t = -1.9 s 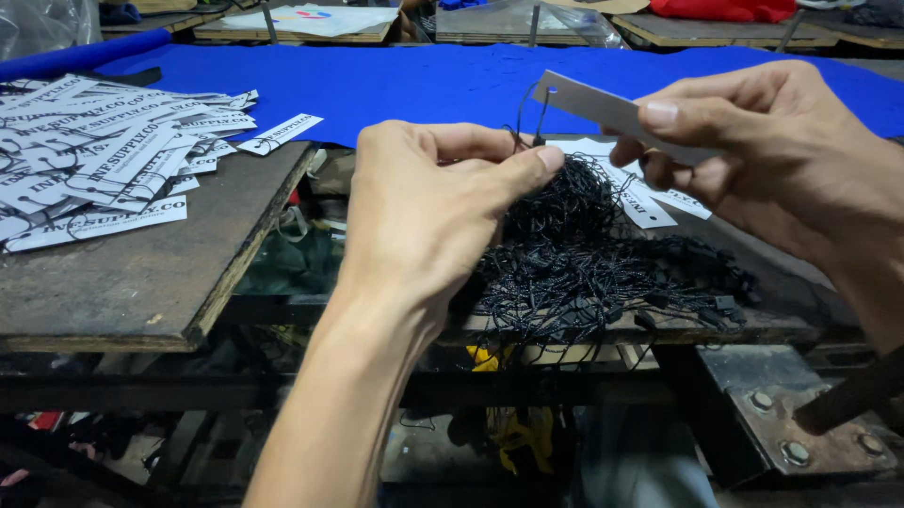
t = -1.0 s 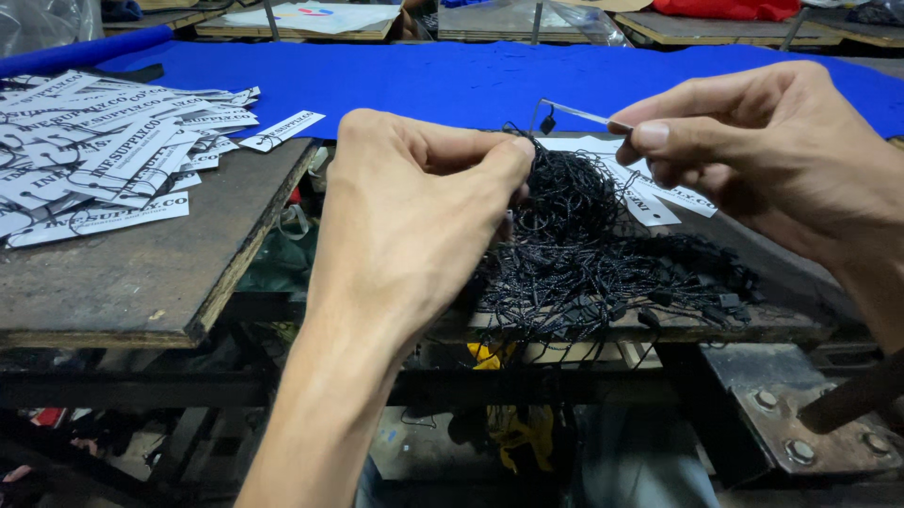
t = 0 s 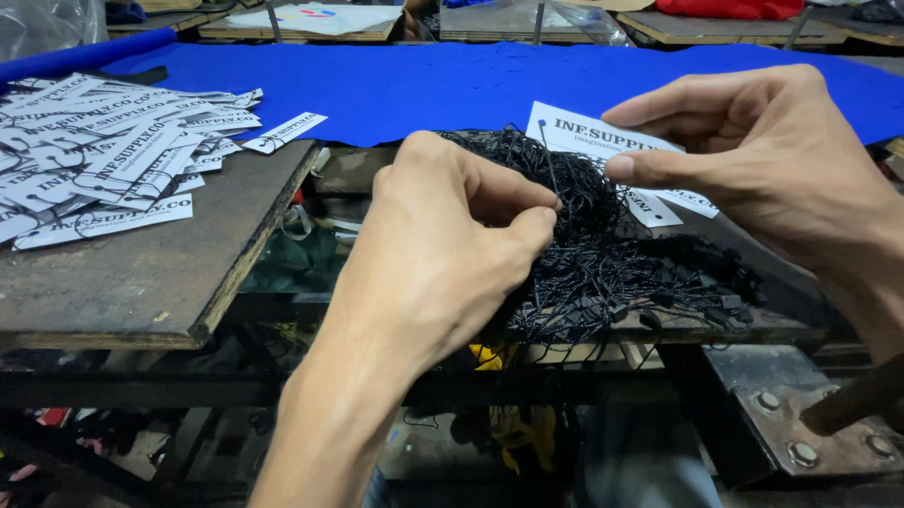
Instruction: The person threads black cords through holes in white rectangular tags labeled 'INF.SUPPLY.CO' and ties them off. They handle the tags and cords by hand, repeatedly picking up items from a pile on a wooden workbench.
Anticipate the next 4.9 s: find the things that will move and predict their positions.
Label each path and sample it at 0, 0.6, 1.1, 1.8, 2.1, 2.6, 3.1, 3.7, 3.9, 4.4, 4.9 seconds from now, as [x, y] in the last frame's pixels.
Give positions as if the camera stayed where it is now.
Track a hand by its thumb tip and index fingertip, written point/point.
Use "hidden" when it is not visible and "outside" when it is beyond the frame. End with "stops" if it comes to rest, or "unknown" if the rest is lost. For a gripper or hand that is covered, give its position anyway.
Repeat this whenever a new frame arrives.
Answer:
white INF.SUPPLY.CO tag: [605, 141] [630, 163] [649, 187] [641, 166] [629, 150] [610, 166] [667, 168] [668, 216] [662, 219] [656, 199] [662, 167]
black cord with plastic clasp: [549, 167] [564, 193] [565, 220] [556, 171] [552, 149] [547, 172] [593, 177] [585, 233] [577, 242] [564, 226] [576, 154]
left hand: [539, 215]/[567, 226] [568, 207]/[577, 220] [529, 168]/[550, 176] [541, 163]/[559, 179] [547, 170]/[566, 204] [554, 213]/[560, 217] [573, 244]/[602, 233] [576, 188]/[574, 186] [568, 193]/[572, 185] [552, 185]/[591, 188] [593, 201]/[597, 196]
right hand: [604, 178]/[597, 134] [640, 200]/[610, 153] [639, 229]/[619, 181] [609, 204]/[614, 154] [609, 185]/[614, 139] [604, 201]/[606, 160] [668, 205]/[643, 178] [660, 253]/[637, 203] [663, 260]/[632, 210] [636, 244]/[630, 180] [625, 204]/[637, 148]

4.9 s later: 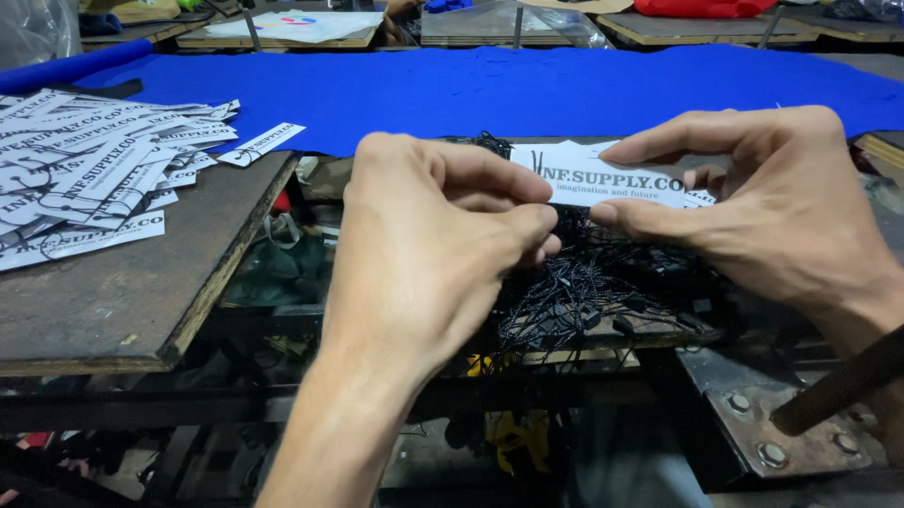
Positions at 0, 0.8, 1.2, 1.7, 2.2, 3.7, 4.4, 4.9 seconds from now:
white INF.SUPPLY.CO tag: [605, 185] [597, 193] [589, 223] [473, 207] [158, 172] [40, 171] stops
black cord with plastic clasp: [538, 167] [539, 185] [537, 230] [440, 214] hidden hidden hidden hidden
black cord with plastic clasp: hidden hidden hidden hidden hidden hidden [612, 267] [639, 251]
left hand: [554, 214]/[557, 208] [517, 149]/[482, 136] [540, 203]/[478, 124] [440, 203]/[419, 145] [90, 184]/[112, 133] [513, 241]/[526, 243] [585, 258]/[594, 276] [638, 276]/[647, 210]
right hand: [591, 214]/[600, 158] [602, 218]/[602, 167] [597, 253]/[592, 197] [599, 235]/[591, 173] [602, 226]/[596, 190] [636, 252]/[623, 230] [628, 274]/[637, 278] [643, 226]/[655, 238]

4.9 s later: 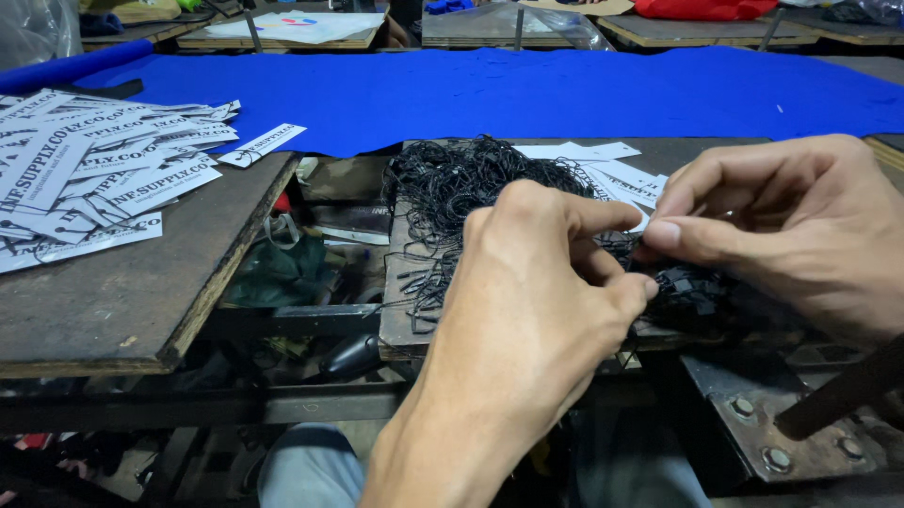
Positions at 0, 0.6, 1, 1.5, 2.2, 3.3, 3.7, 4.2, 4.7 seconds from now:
black cord with plastic clasp: [638, 254] [612, 225] [597, 213] [598, 208] [575, 230] [553, 220] [540, 226] [459, 230] [459, 214]
left hand: [637, 279]/[646, 213] [558, 245]/[579, 265] [501, 253]/[502, 269] [520, 244]/[519, 271] [497, 227]/[503, 246] [454, 236]/[453, 247] [439, 257]/[450, 250] [443, 199]/[458, 209] [450, 200]/[448, 179]
right hand: [643, 229]/[654, 240] [654, 191]/[665, 207] [669, 167]/[682, 191] [673, 163]/[680, 184] [637, 216]/[642, 227] [637, 221]/[645, 209] [640, 215]/[643, 204] [664, 208]/[668, 207] [661, 199]/[680, 201]

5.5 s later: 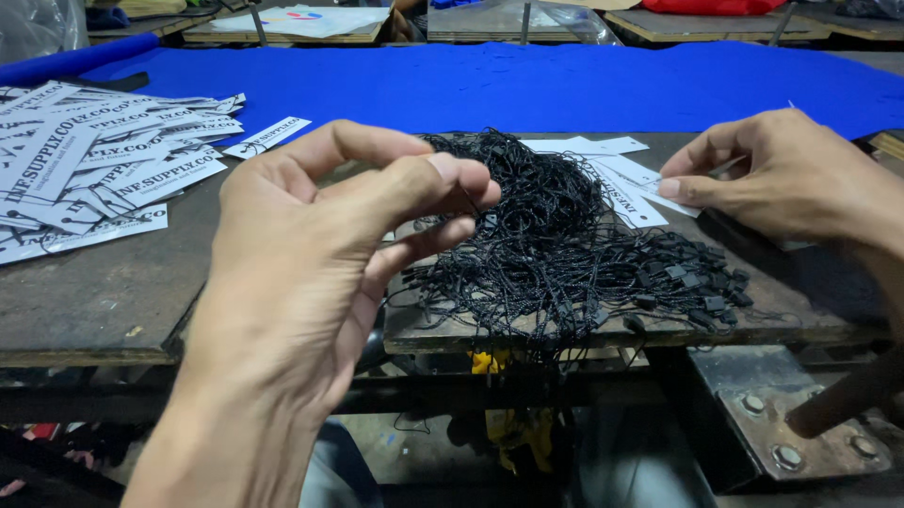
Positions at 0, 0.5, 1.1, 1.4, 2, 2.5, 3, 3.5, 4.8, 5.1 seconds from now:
white INF.SUPPLY.CO tag: [670, 189] [658, 179] [663, 159] [678, 135] [676, 155] [645, 166] [631, 165] [641, 164] [611, 152] [608, 175]
black cord with plastic clasp: [470, 205] [485, 224] [497, 232] [495, 231] [503, 235] [512, 228] [533, 224] [575, 194] [533, 188] [541, 188]
left hand: [451, 159]/[430, 159] [497, 165]/[482, 149] [510, 167]/[494, 151] [506, 168]/[490, 161] [519, 183]/[512, 179] [521, 192]/[514, 185] [545, 197]/[546, 179] [593, 153]/[583, 171] [537, 180]/[534, 183] [556, 187]/[547, 192]
right hand: [656, 188]/[670, 192] [640, 179]/[651, 173] [673, 177]/[678, 164] [717, 129]/[707, 127] [680, 115]/[657, 111] [607, 177]/[612, 172] [577, 184]/[587, 163] [566, 181]/[582, 160] [606, 185]/[599, 144] [605, 208]/[597, 159]

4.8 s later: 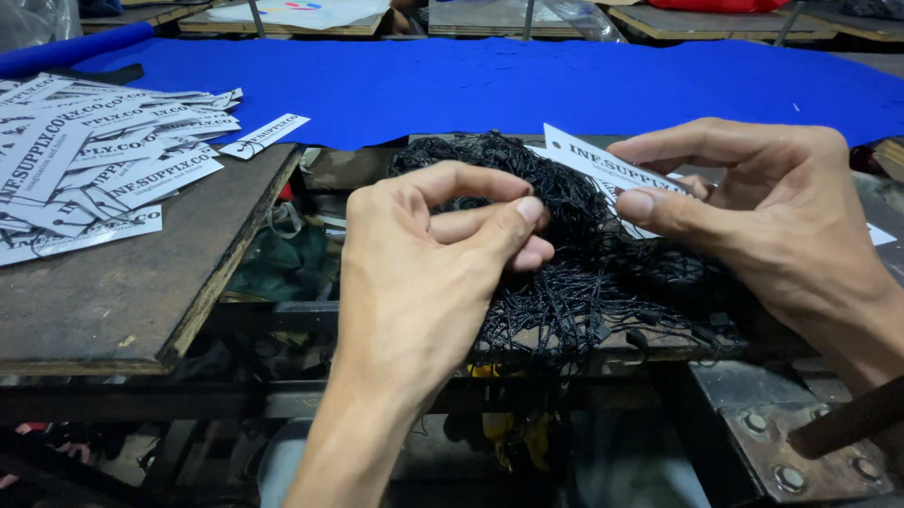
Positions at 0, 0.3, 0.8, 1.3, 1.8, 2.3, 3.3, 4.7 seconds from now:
white INF.SUPPLY.CO tag: [619, 168] [615, 191] [618, 197] [618, 202] [616, 210] [619, 190] [611, 207] [611, 188]
black cord with plastic clasp: [538, 205] [546, 206] [544, 203] [540, 208] [539, 195] [538, 180] [509, 236] [545, 235]
left hand: [542, 197]/[539, 199] [562, 206]/[552, 209] [557, 200]/[556, 202] [552, 206]/[554, 203] [551, 180]/[558, 217] [527, 155]/[551, 172] [474, 190]/[484, 184] [558, 279]/[559, 326]
right hand: [613, 201]/[606, 157] [611, 224]/[604, 172] [610, 230]/[606, 177] [610, 233]/[606, 182] [605, 254]/[605, 184] [611, 234]/[618, 174] [602, 243]/[608, 180] [602, 208]/[611, 170]

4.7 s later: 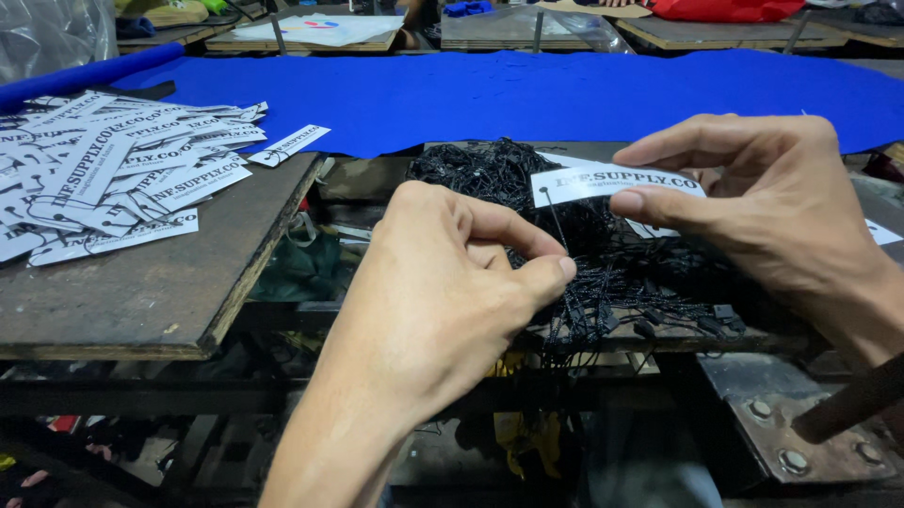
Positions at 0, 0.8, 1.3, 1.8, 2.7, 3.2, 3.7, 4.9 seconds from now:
white INF.SUPPLY.CO tag: [617, 183] [618, 163] [617, 163] [615, 169] [603, 234] [605, 223] [610, 206] [609, 222]
black cord with plastic clasp: [557, 226] [551, 195] [543, 205] [558, 177] [535, 259] [542, 225] [548, 189] [543, 237]
left hand: [568, 262]/[570, 304] [561, 225]/[555, 259] [555, 247]/[531, 246] [560, 236]/[543, 259] [502, 206]/[526, 220] [527, 205]/[539, 228] [541, 209]/[557, 238] [510, 222]/[518, 201]
right hand: [609, 202]/[618, 167] [617, 190]/[623, 155] [614, 189]/[621, 157] [620, 202]/[623, 164] [606, 268]/[598, 203] [600, 268]/[598, 195] [604, 246]/[610, 183] [619, 251]/[602, 210]

